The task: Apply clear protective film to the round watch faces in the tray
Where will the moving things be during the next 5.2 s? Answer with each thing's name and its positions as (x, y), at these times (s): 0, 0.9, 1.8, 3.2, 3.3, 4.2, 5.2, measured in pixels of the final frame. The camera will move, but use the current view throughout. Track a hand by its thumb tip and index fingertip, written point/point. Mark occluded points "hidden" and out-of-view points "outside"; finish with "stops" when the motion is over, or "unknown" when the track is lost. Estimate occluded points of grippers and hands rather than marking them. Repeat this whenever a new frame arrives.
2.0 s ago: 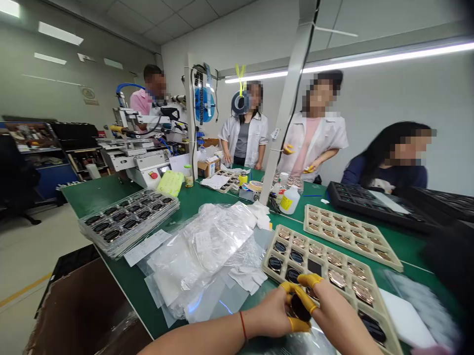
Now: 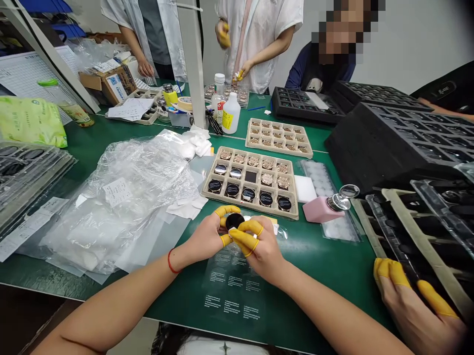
round black watch face: (234, 222) (233, 222) (226, 214) (240, 230) (239, 231) (239, 226) (238, 224)
white and yellow scraper card: (274, 226) (274, 226) (274, 226) hidden hidden (269, 225) (277, 216)
left hand: (239, 235)/(239, 213) (243, 238)/(243, 217) (236, 227)/(227, 203) (249, 243)/(248, 220) (248, 244)/(248, 221) (245, 240)/(246, 219) (247, 240)/(244, 218)
right hand: (240, 234)/(229, 232) (236, 233)/(225, 232) (256, 223)/(250, 209) (247, 224)/(245, 224) (247, 224)/(245, 226) (272, 231)/(273, 226) (279, 216)/(276, 206)

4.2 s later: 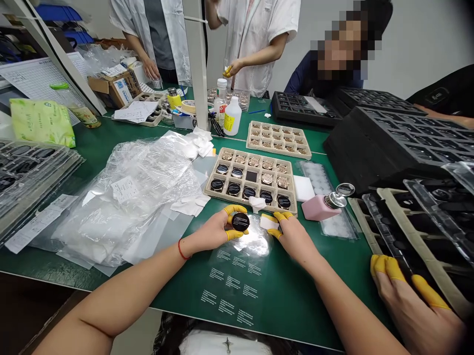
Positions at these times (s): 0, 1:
white and yellow scraper card: (269, 222) (276, 212)
right hand: (272, 228)/(273, 223) (278, 213)/(276, 203)

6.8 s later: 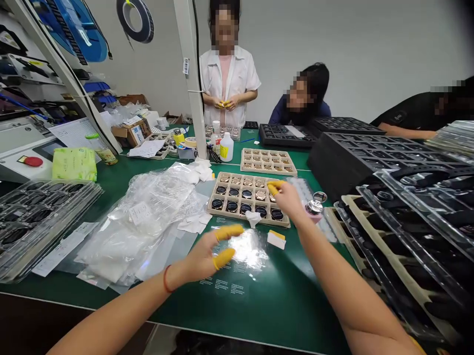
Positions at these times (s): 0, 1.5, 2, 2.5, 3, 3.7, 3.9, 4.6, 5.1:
round black watch face: (261, 195) (229, 243) (229, 242) (229, 241) (232, 246) (207, 219) (205, 215) (211, 219) (214, 222)
clear sheet of printed protective films: (231, 264) (231, 264) (231, 264) (231, 264) (231, 264) (224, 261) (225, 255) (229, 264) (232, 263)
small white wiping cloth: (253, 218) (253, 218) (224, 249) (223, 246) (242, 235) (268, 220) stops
left hand: (233, 257)/(242, 238) (233, 251)/(233, 230) (233, 256)/(236, 237) (230, 254)/(234, 235) (235, 254)/(235, 235) (214, 223)/(209, 213) (214, 219)/(208, 208) (218, 222)/(215, 213) (221, 227)/(219, 218)
right hand: (267, 189)/(268, 186) (256, 237)/(256, 238) (229, 249)/(225, 248) (227, 248)/(221, 246) (242, 231)/(238, 229) (248, 229)/(245, 228) (246, 225)/(245, 224) (227, 232)/(224, 218) (229, 233)/(227, 230)

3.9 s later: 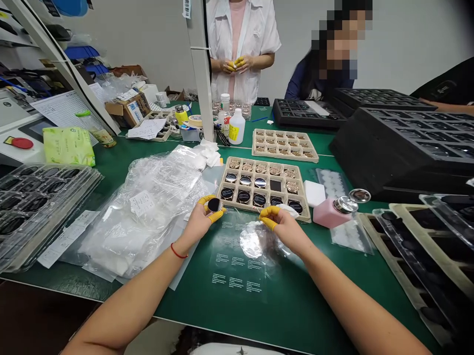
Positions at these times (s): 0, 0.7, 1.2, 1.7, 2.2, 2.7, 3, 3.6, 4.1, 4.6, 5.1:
round black watch face: (213, 204) (219, 208) (223, 212) (222, 214) (224, 215) (224, 214) (226, 216) (241, 236) stops
clear sheet of printed protective films: (240, 256) (246, 270) (250, 267) (249, 265) (247, 264) (245, 265) (240, 281) stops
left hand: (225, 211)/(217, 198) (230, 216)/(225, 204) (234, 221)/(230, 209) (235, 220)/(227, 210) (237, 222)/(229, 211) (235, 222)/(227, 210) (235, 225)/(229, 208) (246, 245)/(245, 224) stops
right hand: (262, 219)/(260, 217) (240, 227)/(237, 210) (243, 228)/(240, 225) (248, 233)/(241, 228) (248, 238)/(239, 232) (241, 233)/(241, 234) (256, 215)/(257, 218) (244, 227)/(243, 229) stops

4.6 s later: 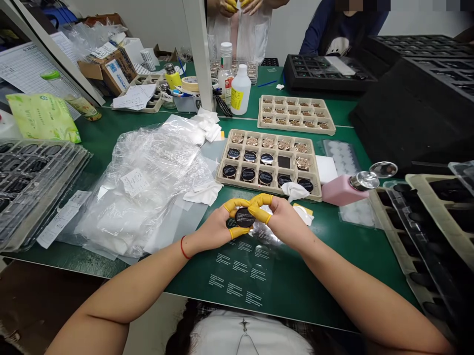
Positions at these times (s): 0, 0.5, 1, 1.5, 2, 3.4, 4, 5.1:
round black watch face: (244, 217) (244, 218) (244, 215) (245, 216) (244, 216) (296, 237) (270, 229) (259, 222)
white and yellow scraper card: (304, 214) (304, 214) (298, 211) (289, 203) (267, 205) (351, 202) (282, 230) (265, 239)
left hand: (252, 229)/(252, 207) (251, 229)/(250, 207) (252, 229)/(250, 206) (253, 231)/(250, 207) (253, 228)/(248, 205) (292, 248)/(303, 232) (281, 246)/(279, 218) (265, 238)/(267, 213)
right hand: (250, 209)/(250, 212) (250, 209)/(250, 211) (295, 209)/(298, 210) (291, 206)/(288, 206) (268, 203)/(266, 204) (352, 204)/(345, 200) (293, 234)/(279, 230) (279, 237)/(265, 237)

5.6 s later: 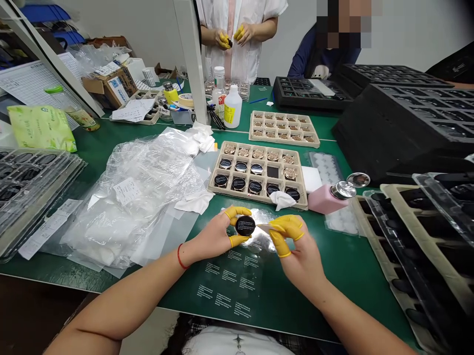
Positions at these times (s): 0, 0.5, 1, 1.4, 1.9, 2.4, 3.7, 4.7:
round black watch face: (245, 226) (247, 228) (247, 228) (248, 236) (252, 237) (244, 224) (248, 229) (256, 241)
white and yellow scraper card: (267, 228) (252, 240) (250, 241) (252, 232) (262, 222) (273, 222) stops
left hand: (253, 237)/(252, 216) (249, 239)/(255, 227) (250, 240)/(255, 225) (255, 244)/(259, 229) (260, 250)/(265, 234) (252, 237)/(252, 216) (255, 244)/(257, 220) (259, 255)/(265, 231)
right hand: (272, 232)/(266, 230) (260, 242)/(250, 236) (259, 242)/(249, 241) (260, 235)/(254, 233) (267, 228)/(259, 228) (278, 217)/(274, 210) (250, 230)/(243, 225) (250, 233)/(245, 234)

